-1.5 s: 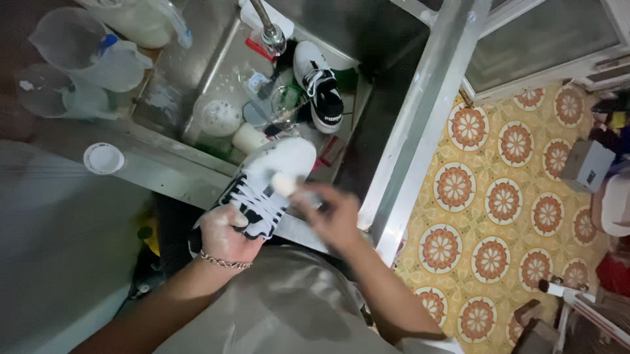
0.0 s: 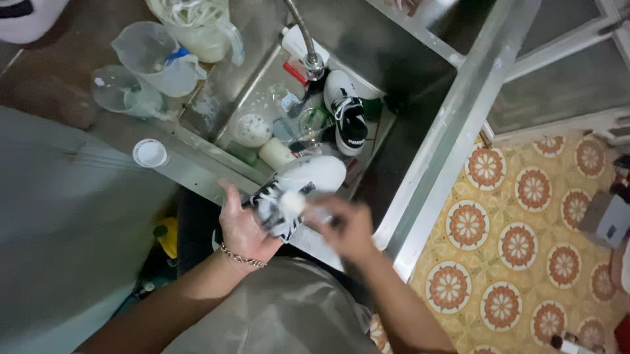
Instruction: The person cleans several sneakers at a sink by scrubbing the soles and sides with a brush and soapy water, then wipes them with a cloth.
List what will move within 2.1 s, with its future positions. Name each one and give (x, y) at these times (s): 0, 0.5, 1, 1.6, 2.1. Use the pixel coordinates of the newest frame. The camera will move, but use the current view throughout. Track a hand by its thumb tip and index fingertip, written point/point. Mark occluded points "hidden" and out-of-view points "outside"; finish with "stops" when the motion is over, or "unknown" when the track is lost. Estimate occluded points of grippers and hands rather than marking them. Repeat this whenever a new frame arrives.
white scrub brush: (301, 207) (271, 243) (313, 207) (310, 204) (270, 244)
left hand: (229, 178)/(288, 175) (244, 178)/(291, 176) (269, 212)/(266, 208) (269, 205)/(274, 200) (288, 218)/(271, 211)
right hand: (302, 215)/(304, 206) (284, 240)/(279, 230) (300, 221)/(304, 214) (304, 218)/(303, 210) (281, 238)/(280, 229)

